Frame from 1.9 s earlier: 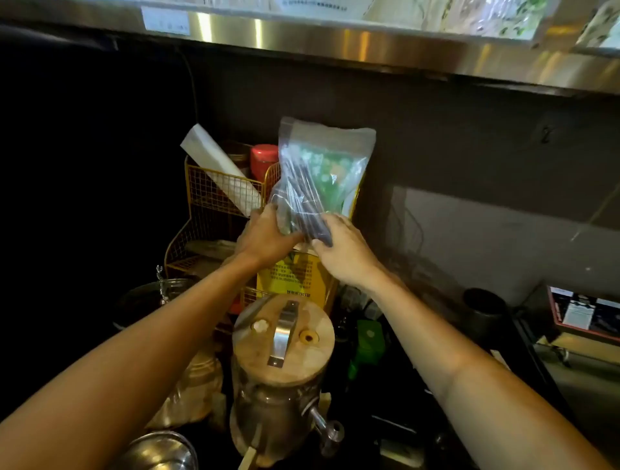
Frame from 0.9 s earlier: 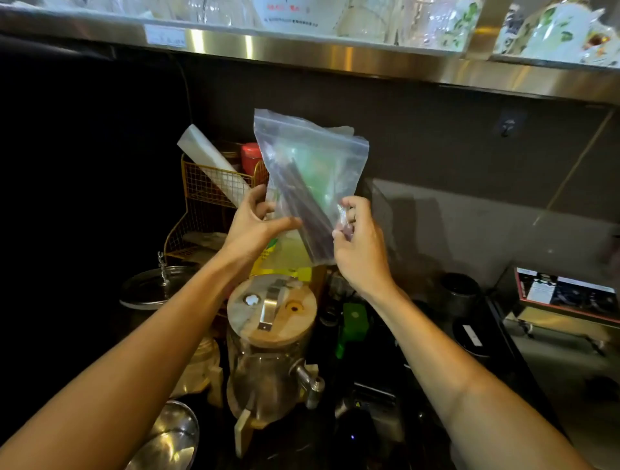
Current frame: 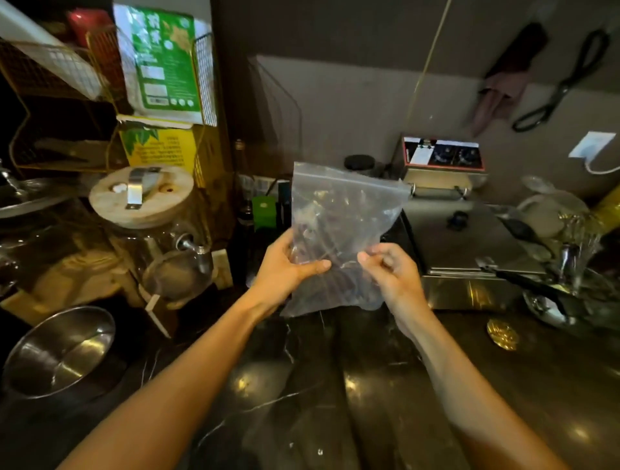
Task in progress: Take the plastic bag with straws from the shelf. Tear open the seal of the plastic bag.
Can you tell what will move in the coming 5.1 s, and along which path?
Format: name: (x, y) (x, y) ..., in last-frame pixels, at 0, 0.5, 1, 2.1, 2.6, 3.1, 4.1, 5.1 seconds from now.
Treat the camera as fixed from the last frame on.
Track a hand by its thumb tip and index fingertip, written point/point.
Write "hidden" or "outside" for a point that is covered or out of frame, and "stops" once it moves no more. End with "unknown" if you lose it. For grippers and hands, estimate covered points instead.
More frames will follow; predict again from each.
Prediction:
clear zip plastic bag: (339, 240) (332, 318) (336, 318) (358, 335) (355, 348) (355, 324) (358, 338) (361, 343)
bunch of wrapped brown straws: (327, 260) (326, 331) (331, 337) hidden hidden hidden hidden (357, 347)
left hand: (327, 271)/(317, 237) (318, 329)/(315, 319) (307, 302)/(310, 293) (343, 328)/(348, 331) (358, 327)/(360, 328) (335, 324)/(336, 328) (358, 329)/(363, 330) (357, 320)/(363, 319)
right hand: (360, 262)/(363, 261) (367, 319)/(363, 325) (376, 309)/(372, 317) (347, 306)/(344, 325) (355, 313)/(349, 326) (356, 329)/(353, 337) (366, 319)/(368, 330) (369, 308)/(382, 329)

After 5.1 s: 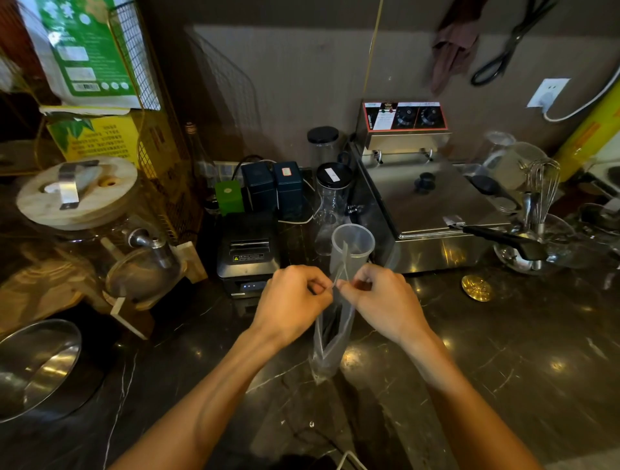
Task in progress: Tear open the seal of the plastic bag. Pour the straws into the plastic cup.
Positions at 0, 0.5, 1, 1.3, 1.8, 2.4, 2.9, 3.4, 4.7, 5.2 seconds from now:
clear zip plastic bag: (334, 315) (328, 306) (338, 301) (354, 303) (373, 305) (385, 290) (380, 293) (405, 299) (417, 309) (433, 267)
bunch of wrapped brown straws: (331, 320) (328, 316) (332, 314) (352, 311) (364, 317) (375, 309) (374, 313) (399, 322) (410, 331) (428, 294)
translucent plastic cup: (352, 250) (352, 250) (352, 250) (352, 250) (352, 250) (352, 250) (352, 250) (351, 250) (346, 294) (346, 294)
left hand: (329, 293)/(334, 292) (296, 271)/(304, 273) (326, 267)/(316, 249) (357, 314)/(352, 270) (366, 299)/(369, 299) (382, 272)/(383, 270) (378, 262)/(377, 261) (352, 265)/(358, 263) (430, 279)/(424, 281) (399, 237)/(400, 237)
right hand: (339, 280)/(354, 298) (365, 285)/(377, 303) (378, 276)/(378, 295) (385, 274)/(380, 290) (409, 273)/(402, 290) (407, 301)/(401, 289) (398, 302)/(394, 286) (430, 311)/(424, 297) (443, 356)/(459, 343) (460, 319)/(452, 311)

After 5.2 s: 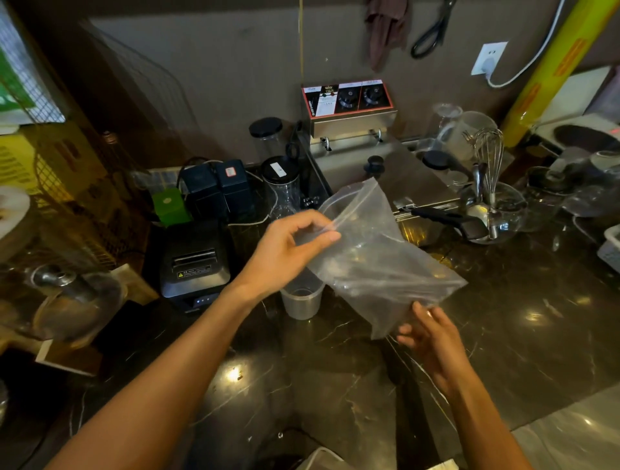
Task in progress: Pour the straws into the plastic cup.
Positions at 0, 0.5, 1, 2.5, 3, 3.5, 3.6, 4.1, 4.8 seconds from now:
clear zip plastic bag: (378, 260) (372, 259) (351, 242) (312, 196) (298, 180) (300, 159) (306, 151) (328, 227) (405, 339)
bunch of wrapped brown straws: (380, 286) (400, 261) (371, 236) (311, 271) stops
left hand: (333, 236)/(336, 235) (285, 268)/(290, 269) (276, 277)/(282, 281) (289, 282)/(295, 296) (282, 276)/(290, 288) (280, 265)/(288, 275) (278, 261)/(287, 270) (248, 273)/(253, 268) (358, 367)/(350, 362)
right hand: (413, 307)/(406, 299) (429, 275)/(422, 269) (411, 233)/(405, 229) (341, 137)/(339, 139) (318, 117)/(319, 120) (329, 85)/(328, 86) (342, 79)/(341, 82) (403, 195)/(399, 205) (460, 306)/(457, 310)

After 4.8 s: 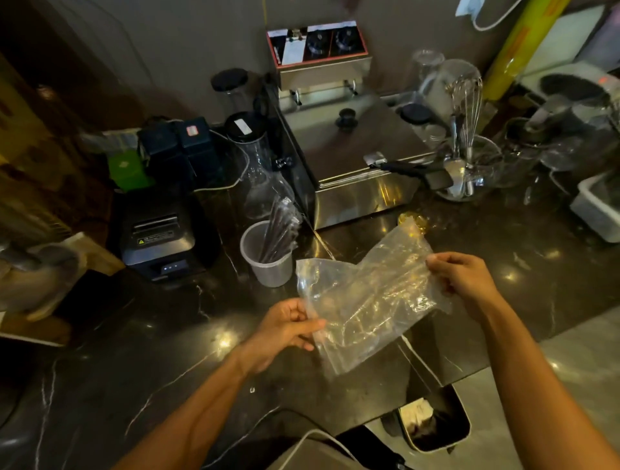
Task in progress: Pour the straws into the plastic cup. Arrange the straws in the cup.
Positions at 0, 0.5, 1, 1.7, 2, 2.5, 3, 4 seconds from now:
clear zip plastic bag: (373, 296) (392, 274) (383, 274) stops
bunch of wrapped brown straws: (280, 231) (280, 231) (280, 231) (279, 232) (280, 232) (268, 230) stops
left hand: (322, 323)/(317, 320) (341, 286)/(340, 290) (333, 283)/(323, 275) (252, 236)/(243, 217) (266, 234)/(256, 199) (259, 220)/(259, 225) (253, 228)/(250, 233) (263, 224)/(257, 212)
right hand: (427, 261)/(424, 265) (449, 256)/(447, 253) (400, 260)/(395, 257) (274, 262)/(287, 235) (279, 246)/(283, 228) (270, 227)/(260, 219) (267, 226)/(257, 223) (274, 210)/(277, 214)

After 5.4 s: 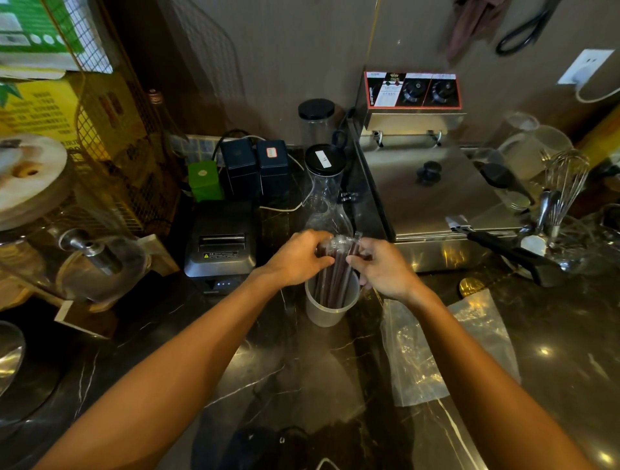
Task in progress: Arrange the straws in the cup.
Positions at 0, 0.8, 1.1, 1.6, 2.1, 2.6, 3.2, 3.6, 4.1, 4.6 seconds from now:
bunch of wrapped brown straws: (335, 270) (339, 267) (336, 276) (335, 266) (335, 267) (333, 270) (333, 270) (333, 269) (336, 231) (333, 224)
translucent plastic cup: (330, 298) (330, 298) (330, 298) (330, 298) (330, 298) (330, 298) (330, 298) (330, 296) (335, 256) (336, 252)
left hand: (332, 258)/(337, 240) (328, 263)/(336, 236) (343, 261)/(361, 245) (351, 219)/(352, 214) (340, 254)/(340, 253) (324, 270)/(318, 261) (324, 263)/(322, 261) (307, 274)/(309, 277) (313, 237)/(315, 240) (306, 240)/(308, 252)
right hand: (349, 256)/(346, 258) (378, 212)/(375, 217) (366, 229)/(361, 231) (362, 228)/(359, 244) (343, 262)/(349, 271) (351, 268)/(355, 268) (349, 265)/(348, 264) (357, 286)/(354, 293) (361, 244)/(356, 256) (371, 264)/(369, 274)

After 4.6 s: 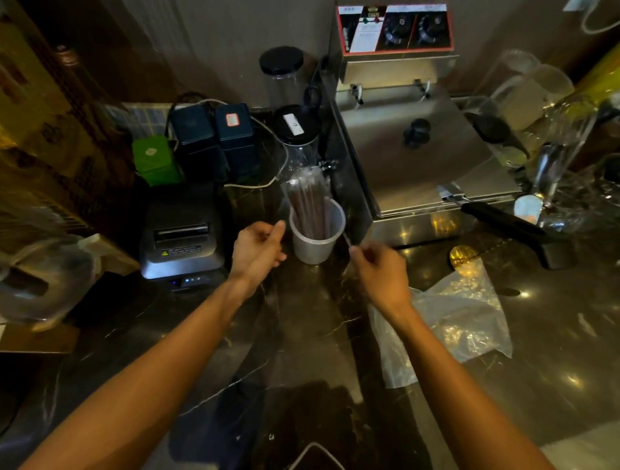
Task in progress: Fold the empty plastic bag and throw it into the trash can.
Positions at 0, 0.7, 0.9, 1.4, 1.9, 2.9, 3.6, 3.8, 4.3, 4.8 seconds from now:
clear zip plastic bag: (444, 323) (447, 323) (447, 337) (375, 354) (360, 392) (360, 354) (362, 353) (355, 351) (349, 379) (349, 340)
left hand: (279, 225)/(282, 238) (366, 334)/(363, 297) (366, 336)/(370, 288) (351, 348)/(352, 312) (342, 378)/(345, 344) (291, 338)/(297, 356) (287, 338)/(297, 364) (279, 331)/(288, 355) (302, 329)/(290, 351) (293, 313)/(297, 304)
right hand: (353, 246)/(351, 257) (392, 363)/(400, 351) (405, 369)/(410, 367) (435, 330)/(430, 333) (378, 326)/(389, 344) (441, 296)/(420, 319) (445, 302)/(427, 326) (433, 314)/(417, 336) (407, 317)/(434, 293) (382, 331)/(381, 336)

